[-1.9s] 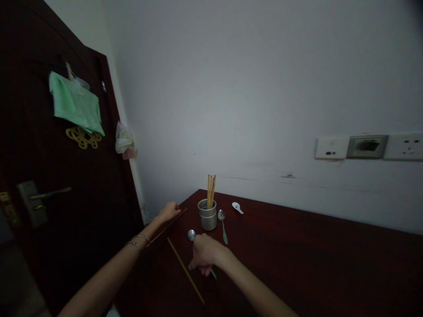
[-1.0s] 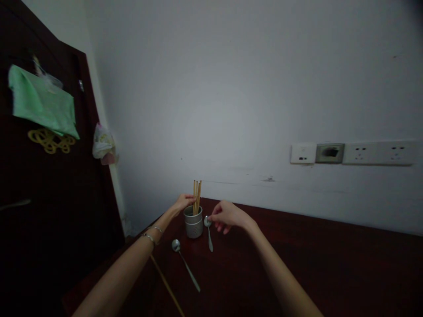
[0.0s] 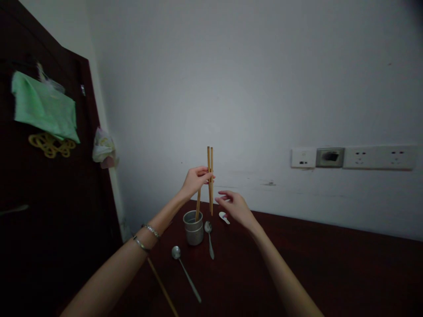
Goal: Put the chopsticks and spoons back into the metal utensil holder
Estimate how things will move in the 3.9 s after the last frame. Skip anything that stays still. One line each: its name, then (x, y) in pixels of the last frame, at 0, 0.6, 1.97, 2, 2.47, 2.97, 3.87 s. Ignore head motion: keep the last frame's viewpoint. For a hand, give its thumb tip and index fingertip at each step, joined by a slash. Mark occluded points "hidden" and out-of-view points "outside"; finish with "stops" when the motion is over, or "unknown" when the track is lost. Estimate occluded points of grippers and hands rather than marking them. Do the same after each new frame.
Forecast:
wooden chopstick: (210, 180) (223, 214) (232, 263) stops
wooden chopstick: (212, 181) (238, 205) (238, 230) (237, 230) stops
wooden chopstick: (198, 209) (198, 209) (198, 209) (198, 209) (198, 209) (198, 209) (195, 183)
wooden chopstick: (199, 209) (199, 209) (199, 209) (199, 209) (199, 209) (199, 209) (197, 182)
left hand: (214, 174)/(212, 173) (224, 200)/(223, 200) (227, 247)/(221, 226) (227, 247)/(222, 227) (210, 199)/(211, 193) (203, 206)/(202, 202) (199, 174)/(198, 175)
right hand: (216, 199)/(217, 194) (238, 212)/(238, 214) (238, 234)/(240, 235) (237, 233)/(240, 235) (245, 226)/(245, 227) (245, 227)/(244, 228) (245, 218)/(244, 219)

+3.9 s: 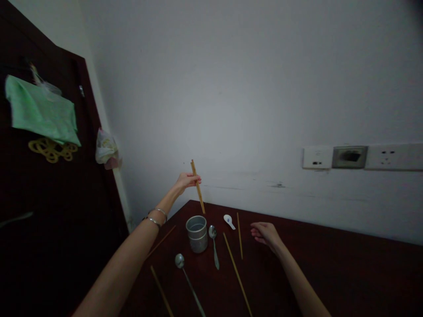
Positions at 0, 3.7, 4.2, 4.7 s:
wooden chopstick: (198, 188) (184, 232) (184, 232) hidden
wooden chopstick: (199, 187) (209, 220) stops
metal utensil holder: (197, 234) (198, 228) (210, 205) (213, 206)
left hand: (201, 177)/(200, 178) (194, 217)/(193, 219) (205, 199)/(204, 202) (208, 200)/(209, 203)
right hand: (252, 224)/(251, 225) (283, 237)/(279, 236) stops

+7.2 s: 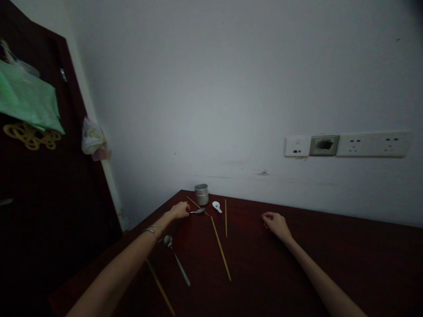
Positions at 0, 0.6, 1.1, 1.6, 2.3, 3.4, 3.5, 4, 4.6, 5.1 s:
wooden chopstick: (221, 248) (221, 248) (221, 248) (221, 248) (221, 248) (210, 243) stops
left hand: (188, 214)/(190, 213) (187, 214)/(190, 216) (191, 214)/(194, 217) (189, 200)/(191, 203) (219, 227)/(212, 233) (243, 236)/(240, 238) (255, 245)/(255, 242) (268, 256)/(269, 250) (267, 258)/(270, 252) (266, 260)/(269, 252)
right hand: (264, 217)/(261, 218) (263, 217)/(261, 218) (264, 218)/(261, 218) (263, 218)/(260, 218) (266, 225)/(262, 225) (275, 241)/(269, 234) (276, 250)/(269, 237) (320, 273)/(322, 266) (324, 277)/(321, 265) (326, 279)/(321, 264)

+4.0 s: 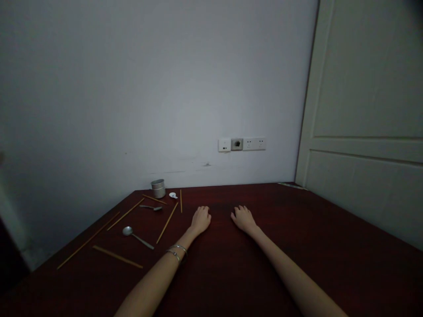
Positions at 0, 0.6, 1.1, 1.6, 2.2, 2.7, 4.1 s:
wooden chopstick: (167, 223) (167, 223) (167, 223) (167, 223) (167, 223) (167, 223) (175, 242)
left hand: (208, 214)/(209, 212) (207, 215)/(209, 212) (207, 217)/(209, 213) (207, 217)/(209, 213) (207, 217)/(209, 213) (204, 216)/(207, 213) (176, 246)/(171, 249)

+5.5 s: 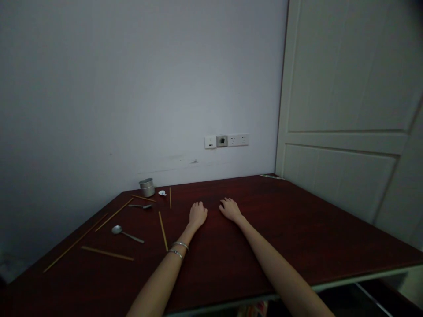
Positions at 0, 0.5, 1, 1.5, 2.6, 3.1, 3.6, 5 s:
wooden chopstick: (77, 241) (77, 241) (77, 241) (77, 241) (82, 215) (142, 183) (190, 203) (194, 211)
wooden chopstick: (108, 254) (108, 254) (108, 254) (108, 254) (110, 245) (181, 207) (200, 205) (196, 212)
left hand: (204, 208)/(203, 207) (204, 209)/(203, 207) (136, 194)/(136, 195) unknown
right hand: (220, 205)/(221, 202) (220, 205)/(221, 202) (176, 208)/(175, 210) (109, 258)/(119, 250) (116, 245)/(115, 245) (179, 206)/(180, 206) (197, 201)/(198, 203) (194, 209)/(196, 209)

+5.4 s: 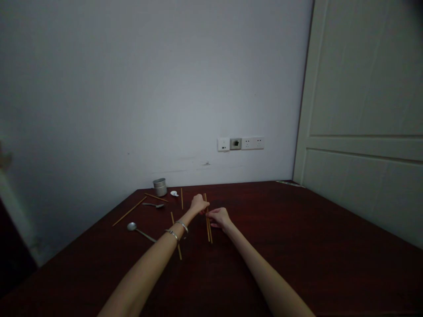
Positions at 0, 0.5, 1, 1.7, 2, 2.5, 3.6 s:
wooden chopstick: (207, 218) (203, 227) stops
wooden chopstick: (209, 218) (206, 227) stops
left hand: (208, 205)/(206, 208) (207, 213)/(204, 216) (206, 216)/(203, 217) (196, 205)/(193, 214) (181, 207)/(178, 214) (172, 219)/(168, 226) (175, 221)/(173, 221)
right hand: (205, 214)/(208, 215) (212, 209)/(214, 210) (214, 208)/(215, 209) (215, 200)/(215, 201) (204, 194)/(204, 194) (185, 200)/(185, 200) (184, 200)/(186, 201)

